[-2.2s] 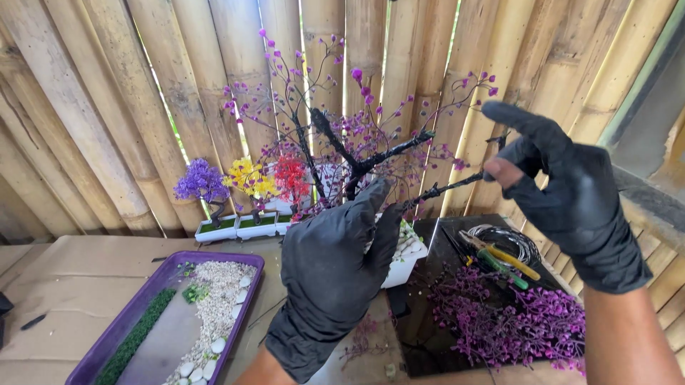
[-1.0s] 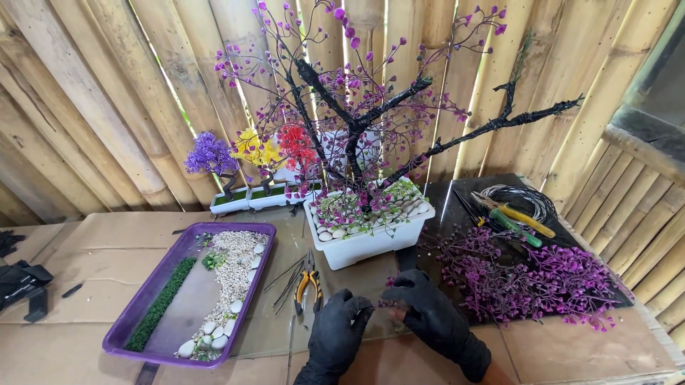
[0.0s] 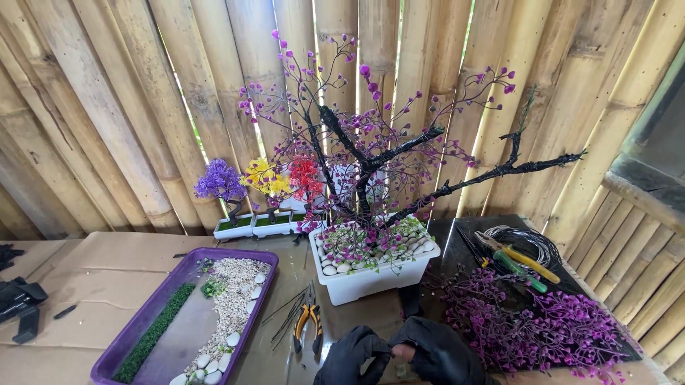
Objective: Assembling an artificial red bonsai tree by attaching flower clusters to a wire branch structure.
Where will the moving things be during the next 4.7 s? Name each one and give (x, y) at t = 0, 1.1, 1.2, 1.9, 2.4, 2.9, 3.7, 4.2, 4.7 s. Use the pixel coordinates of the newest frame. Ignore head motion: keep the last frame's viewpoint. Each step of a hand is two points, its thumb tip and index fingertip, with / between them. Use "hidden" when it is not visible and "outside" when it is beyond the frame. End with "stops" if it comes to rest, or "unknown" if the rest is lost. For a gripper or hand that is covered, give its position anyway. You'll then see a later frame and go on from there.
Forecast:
purple flower sprig: hidden (478, 226) (487, 204) (479, 120) (479, 117) (478, 116) (475, 87) (483, 109) (483, 109)
left hand: (384, 351)/(389, 348) (418, 190)/(423, 190) (415, 182)/(422, 172) (433, 170)/(422, 130) (436, 170)/(430, 129) (436, 171)/(431, 131) (435, 171)/(432, 133) (432, 183)/(429, 144) (405, 270)/(413, 244)
right hand: (395, 346)/(397, 343) (449, 198)/(444, 180) (456, 181)/(451, 165) (457, 117)/(468, 130) (459, 114)/(472, 138) (458, 116)/(463, 122) (447, 114)/(466, 150) (450, 130)/(455, 131) (511, 243)/(513, 233)

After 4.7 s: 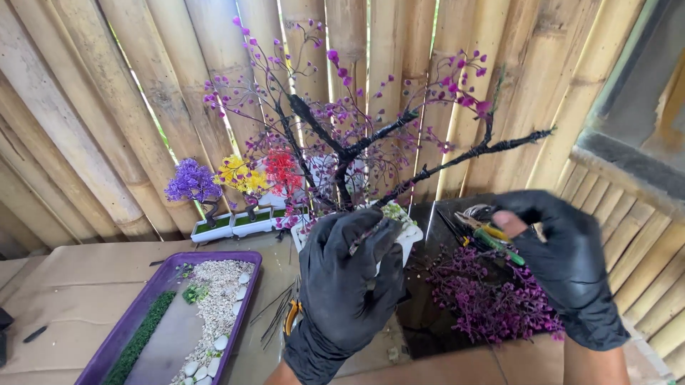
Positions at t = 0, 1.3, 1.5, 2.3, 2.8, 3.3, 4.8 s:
purple flower sprig: hidden hidden hidden hidden (474, 202) (502, 220) (578, 160)
left hand: (392, 254)/(398, 227) (431, 357)/(430, 336) (432, 357)/(434, 333) (433, 355)/(437, 329) (434, 333)/(439, 321) (460, 251)/(460, 235) (444, 176)/(448, 145)
right hand: (492, 219)/(493, 210) (486, 294)/(479, 285) (474, 292)/(472, 290) (423, 250)/(417, 243) (465, 211)/(464, 209) (485, 225)/(482, 220) (495, 156)/(504, 153)

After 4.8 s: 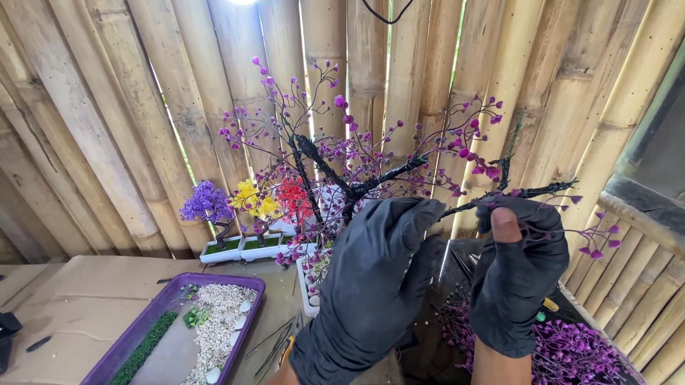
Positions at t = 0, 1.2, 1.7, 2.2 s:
purple flower sprig: (578, 228) (518, 203) (512, 206) (500, 215)
left hand: (432, 234)/(437, 203) (418, 163)/(412, 156) (416, 163)/(399, 151) (402, 173)/(400, 147)
right hand: (495, 210)/(504, 208) (445, 172)/(453, 180) (444, 167)/(448, 173) (438, 162)/(444, 166)

